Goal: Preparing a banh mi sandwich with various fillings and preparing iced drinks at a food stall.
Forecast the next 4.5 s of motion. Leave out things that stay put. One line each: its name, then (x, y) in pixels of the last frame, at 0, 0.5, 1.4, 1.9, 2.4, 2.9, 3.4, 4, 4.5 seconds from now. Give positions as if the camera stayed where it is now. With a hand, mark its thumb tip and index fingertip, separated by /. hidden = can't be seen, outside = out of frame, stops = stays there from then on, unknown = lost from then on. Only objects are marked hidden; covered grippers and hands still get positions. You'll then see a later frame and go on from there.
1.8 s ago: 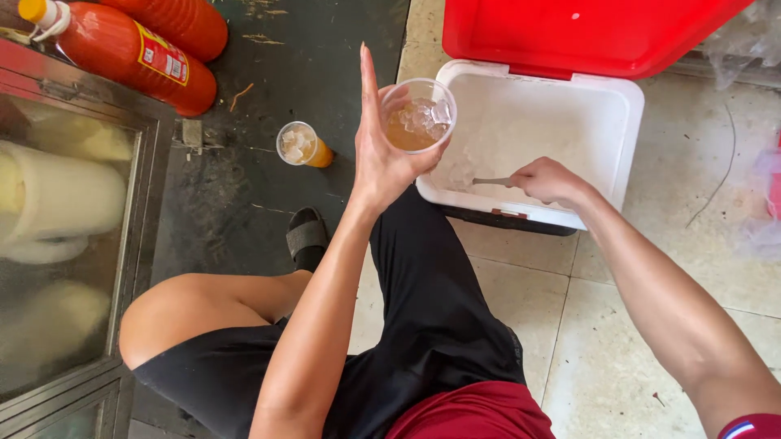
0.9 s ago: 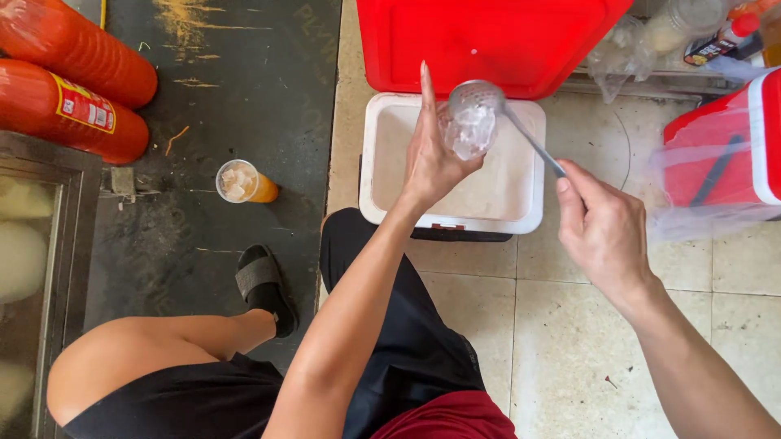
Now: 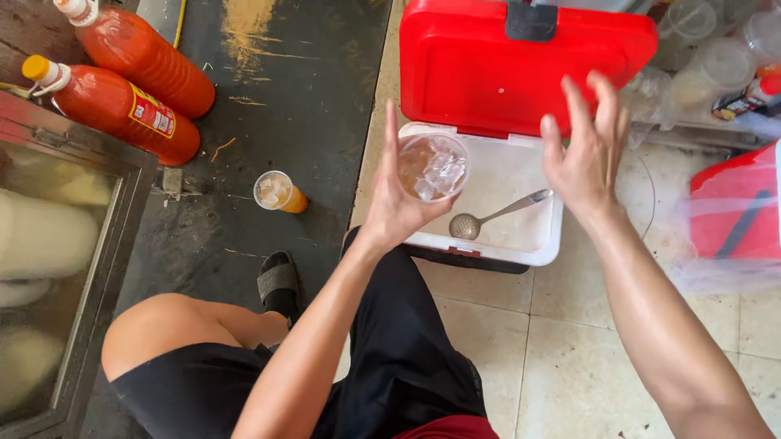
plastic cup of iced orange drink: (431, 168) (222, 184) (242, 277) (29, 337) outside outside outside outside outside
plastic cup of iced orange drink: (279, 193) (279, 193) (98, 253) hidden hidden hidden hidden hidden hidden
left hand: (454, 195)/(381, 101) (158, 223)/outside (10, 384)/outside outside unknown
right hand: (547, 125)/(565, 88) (338, 124)/(341, 107) (179, 246)/(97, 207) unknown

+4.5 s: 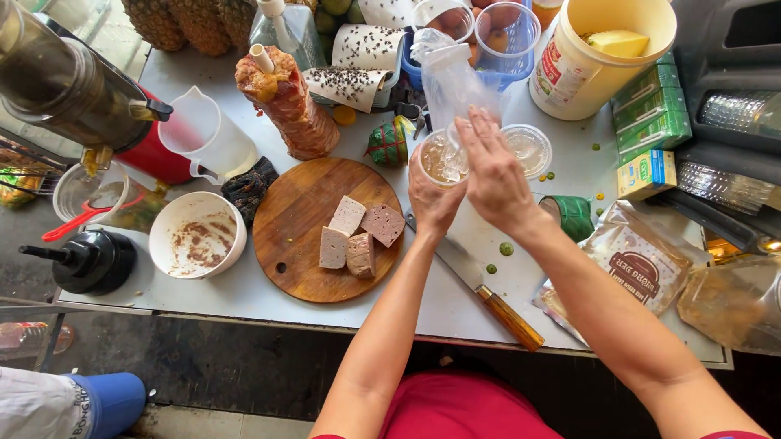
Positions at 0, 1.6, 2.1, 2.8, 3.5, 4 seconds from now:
plastic cup of iced orange drink: (442, 160) (484, 146) stops
clear plastic cup lid: (449, 154) (488, 135) stops
clear plastic cup carrier bag: hidden hidden hidden (651, 302) (545, 355) (538, 364)
left hand: (469, 176)/(421, 142) (621, 226)/(601, 182) outside (639, 351)/(617, 277) (502, 405)/(481, 325) (507, 419)/(524, 404)
right hand: (477, 151)/(468, 115) outside unknown

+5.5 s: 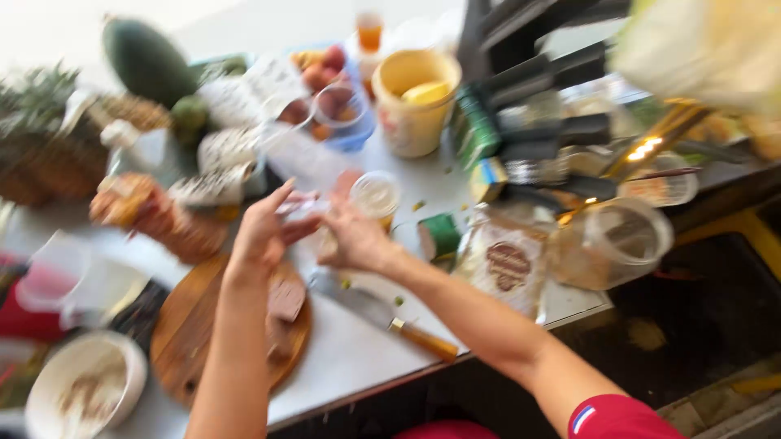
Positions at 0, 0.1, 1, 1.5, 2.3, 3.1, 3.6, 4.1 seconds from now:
plastic cup of iced orange drink: (325, 241) (330, 231) (310, 231) (288, 232) stops
plastic cup of iced orange drink: (376, 200) (376, 200) (376, 200) (376, 200) (376, 200) (342, 163) (339, 215) hidden
clear plastic cup lid: (375, 194) (375, 194) (375, 194) (375, 194) (375, 194) (342, 145) (335, 208) hidden
clear plastic cup lid: (320, 232) (325, 220) (305, 215) (285, 209) stops
clear plastic cup carrier bag: (305, 217) (317, 203) (308, 193) stops
clear plastic cup carrier bag: hidden hidden hidden (485, 219) (376, 257) (341, 259) (331, 210) hidden
left hand: (288, 184)/(305, 198) (303, 165)/(320, 181) (459, 148)/(448, 98) (470, 252)/(487, 222) (346, 292)/(324, 278) (281, 246)/(310, 230) (311, 195)/(322, 188) unknown
right hand: (319, 261)/(315, 214) (350, 229)/(352, 182) unknown

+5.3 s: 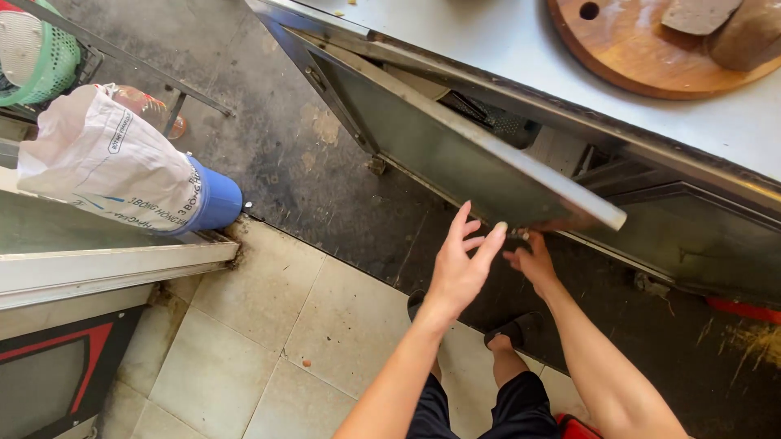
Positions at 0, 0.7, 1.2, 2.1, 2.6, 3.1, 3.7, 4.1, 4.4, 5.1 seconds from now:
metal-framed glass cabinet door: (445, 146) (387, 104) (454, 180) outside hidden hidden hidden hidden hidden hidden
wrapped black straw: hidden (488, 97) (668, 297) outside outside outside outside outside outside outside
wrapped black straw: hidden (488, 100) (673, 309) outside outside outside outside outside outside outside
left hand: (500, 235)/(467, 206) (469, 213)/(413, 194) (481, 200)/(436, 204) outside outside outside outside unknown
right hand: (518, 246)/(523, 226) (495, 108)/(515, 107) (746, 337)/(742, 322) unknown

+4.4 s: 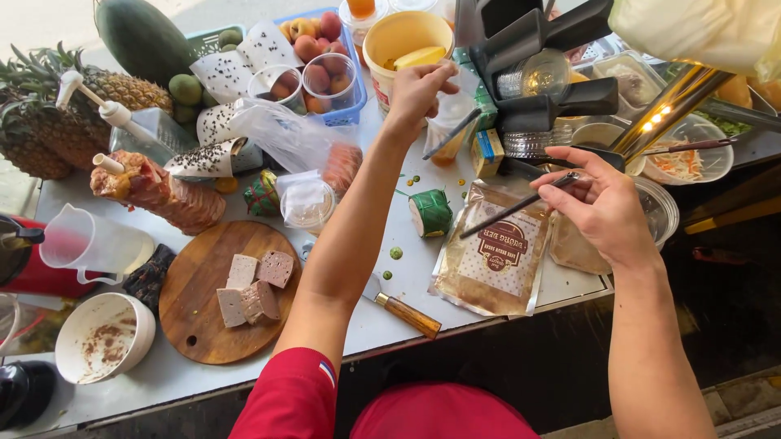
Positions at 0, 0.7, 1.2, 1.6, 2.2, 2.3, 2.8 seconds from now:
plastic cup of iced orange drink: (310, 207) (298, 235) (292, 222) (292, 222) (304, 210) (307, 194) (363, 111)
plastic cup of iced orange drink: (449, 128) (410, 130) stops
clear plastic cup lid: (453, 110) (411, 117) stops
clear plastic cup lid: (306, 201) (294, 228) (290, 215) (290, 215) (298, 198) (300, 183) (361, 96)
clear plastic cup carrier bag: (304, 198) (286, 226) (250, 246) (254, 228) (249, 182) (244, 167) (347, 74)
clear plastic cup carrier bag: (453, 100) (410, 124) stops
wrapped black straw: (451, 134) (434, 132) stops
wrapped black straw: (517, 206) (346, 220) (306, 233) (308, 234) (322, 223) (327, 211) (378, 123)
left hand: (445, 64)/(452, 69) (337, 240)/(294, 233) (318, 253)/(308, 247) (292, 236)/(291, 241) (312, 148)/(315, 155) (313, 114)/(317, 122) (343, 27)/(356, 35)
right hand: (543, 189)/(544, 156) (348, 213)/(351, 200) (305, 240)/(303, 230) (303, 243)/(303, 232) (321, 232)/(318, 219) (335, 229)/(335, 200) (494, 247)/(496, 225)

